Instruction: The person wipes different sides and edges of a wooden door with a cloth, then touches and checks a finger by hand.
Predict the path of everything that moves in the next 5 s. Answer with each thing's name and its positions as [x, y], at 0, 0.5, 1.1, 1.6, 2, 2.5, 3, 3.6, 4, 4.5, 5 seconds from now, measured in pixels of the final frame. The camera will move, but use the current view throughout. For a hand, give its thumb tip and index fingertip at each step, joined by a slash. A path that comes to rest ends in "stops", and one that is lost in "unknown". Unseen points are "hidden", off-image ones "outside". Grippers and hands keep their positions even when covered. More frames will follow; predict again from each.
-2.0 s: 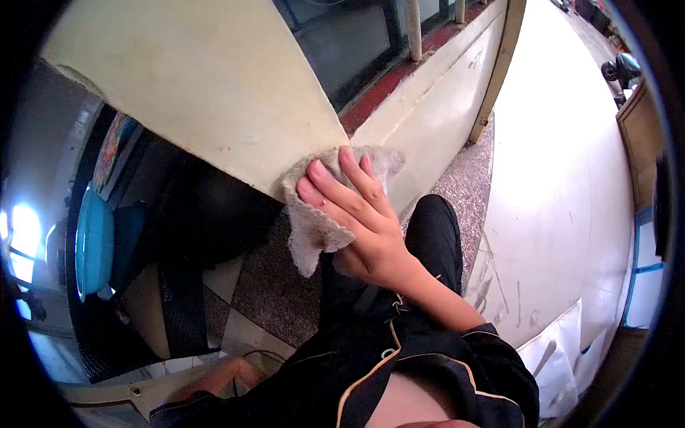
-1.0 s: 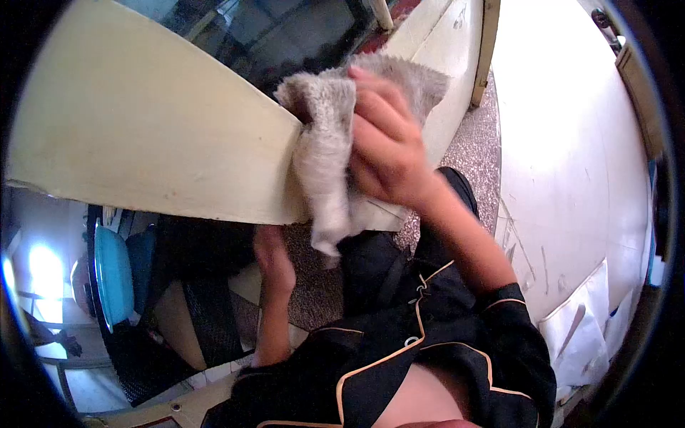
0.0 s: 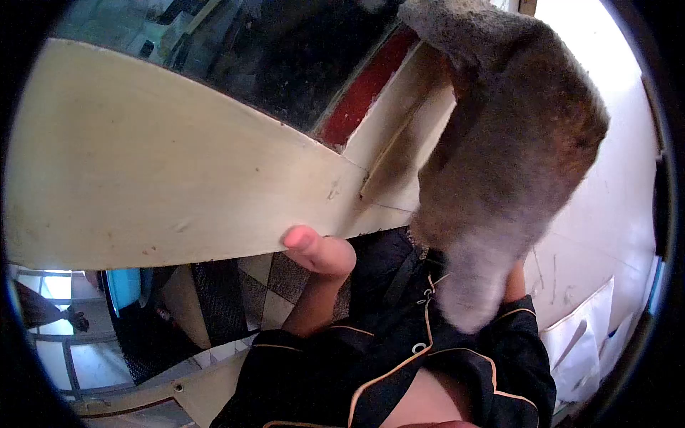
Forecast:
grey cleaning cloth: [508, 150] [408, 156] [469, 156] [421, 92] [371, 134] [432, 100] [484, 127] hidden hidden hidden hidden
cream wooden door with glass pane: [273, 144] [255, 155] [265, 160] [266, 162] [267, 164] [268, 166] [263, 152] [285, 176] [329, 202] [389, 221] [388, 210]
left hand: [296, 238]/[282, 197] [297, 239]/[279, 198] [309, 252]/[283, 199] unknown
right hand: [418, 158]/[407, 124] [425, 188]/[419, 156] [414, 153]/[416, 127] [426, 72]/[426, 56] [408, 125]/[377, 98] [446, 77]/[419, 45] [504, 120]/[512, 97] unknown

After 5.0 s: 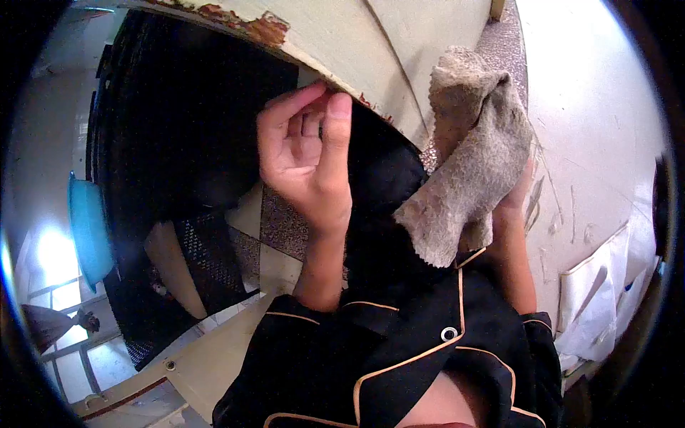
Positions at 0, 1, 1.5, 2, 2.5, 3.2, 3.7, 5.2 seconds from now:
grey cleaning cloth: hidden [436, 188] [432, 189] [512, 188] [437, 121] [415, 96] [399, 76] [478, 98]
cream wooden door with glass pane: [369, 41] [400, 59] [400, 59] [400, 59] outside outside outside outside
left hand: [341, 104]/[308, 89] [399, 127]/[408, 122] [363, 149]/[373, 140] [408, 157]/[405, 136] [347, 35]/[218, 15] [359, 36]/[231, 47] [377, 41]/[248, 41] [296, 36]/[204, 48]

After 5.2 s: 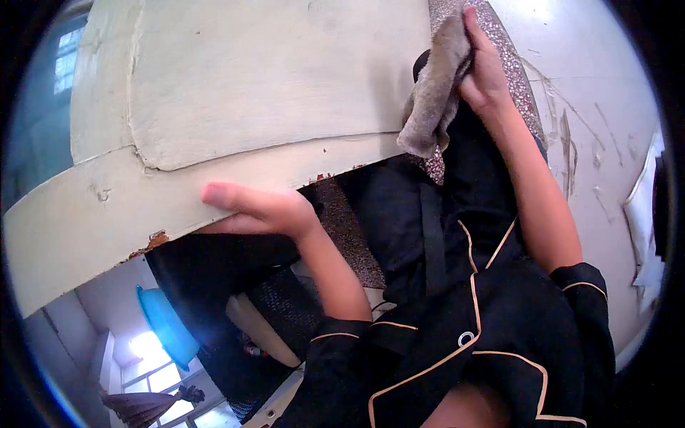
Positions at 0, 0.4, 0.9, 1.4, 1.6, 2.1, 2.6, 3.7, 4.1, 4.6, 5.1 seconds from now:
grey cleaning cloth: [437, 86] [463, 88] [430, 87] [406, 117] [408, 122] [400, 133] [394, 143] [278, 196] [285, 174] [182, 120] [176, 117]
cream wooden door with glass pane: [219, 107] [242, 104] [205, 138] [195, 149] [202, 147] [197, 151] [214, 139] [144, 149] [139, 166] [129, 168] [167, 149]
left hand: [202, 192]/[166, 212] [207, 180]/[166, 201] [240, 172]/[182, 199] [260, 167]/[215, 182] [253, 160]/[214, 175] [258, 147]/[214, 168] [314, 161]/[271, 167] [225, 194]/[206, 212] [200, 192]/[169, 220] [187, 193]/[150, 220] [234, 171]/[226, 166]
right hand: [468, 15]/[443, 20] [482, 39]/[475, 28] [432, 49]/[428, 38] [395, 90]/[396, 82] [392, 97]/[394, 90] [383, 113]/[388, 108] [374, 128]/[378, 118] [219, 152]/[268, 152] [234, 143]/[280, 138] [110, 100]/[151, 83] [122, 95]/[160, 96]

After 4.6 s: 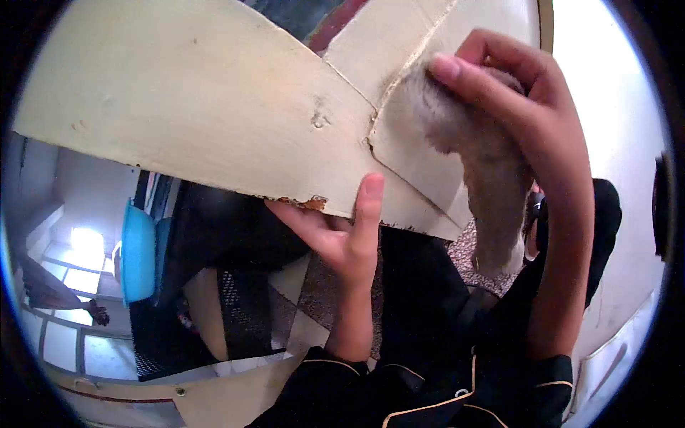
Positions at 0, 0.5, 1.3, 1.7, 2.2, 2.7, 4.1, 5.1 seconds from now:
grey cleaning cloth: [482, 155] [469, 143] [428, 151] [450, 145] [434, 150] [441, 132] [498, 91] [476, 72]
cream wooden door with glass pane: [300, 102] [315, 111] [320, 110] [317, 105] [318, 102] [315, 103] [334, 80] hidden
left hand: [359, 176]/[274, 163] [386, 185]/[357, 169] [398, 191]/[373, 171] [397, 187]/[372, 168] [396, 186]/[369, 167] [394, 187]/[358, 168] [390, 182]/[348, 164] unknown
right hand: [444, 71]/[449, 89] [435, 72]/[436, 100] [410, 92]/[420, 129] [434, 54]/[441, 88] [417, 92]/[422, 116] [407, 92]/[430, 114] [457, 11]/[466, 45] [436, 12]/[460, 49]

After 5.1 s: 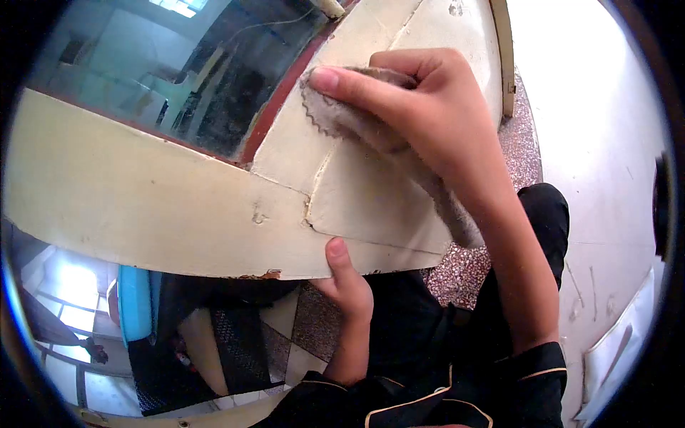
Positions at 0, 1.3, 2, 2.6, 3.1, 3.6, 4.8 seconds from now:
grey cleaning cloth: [385, 137] [453, 130] [519, 168] [513, 265] [452, 243] [473, 217] [446, 261]
cream wooden door with glass pane: hidden [283, 133] [307, 202] [314, 182] stops
right hand: [333, 90]/[375, 111] [412, 29]/[427, 63] [511, 50]/[502, 64] [522, 262]/[507, 251] [497, 216]/[489, 208] [514, 211]/[494, 202] [440, 270]/[433, 242]

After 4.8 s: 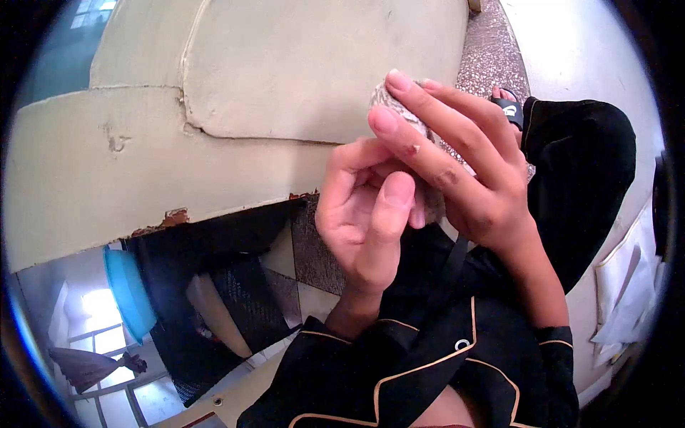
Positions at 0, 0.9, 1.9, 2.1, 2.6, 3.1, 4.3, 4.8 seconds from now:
grey cleaning cloth: [417, 144] [486, 208] [479, 238] [472, 243] [457, 245] [455, 240] [425, 227] [413, 230]
left hand: [396, 205]/[397, 143] [453, 187]/[442, 153] [460, 198]/[459, 173] [457, 198]/[450, 165] [452, 203]/[440, 178] [437, 209]/[423, 173] [440, 211]/[438, 191] [437, 207]/[432, 190]
right hand: [413, 162]/[386, 116] [535, 101]/[516, 138] [508, 121]/[499, 185] [507, 123]/[497, 183] [495, 136]/[485, 188] [531, 145]/[495, 212] [491, 158]/[480, 206] [486, 162]/[473, 209]

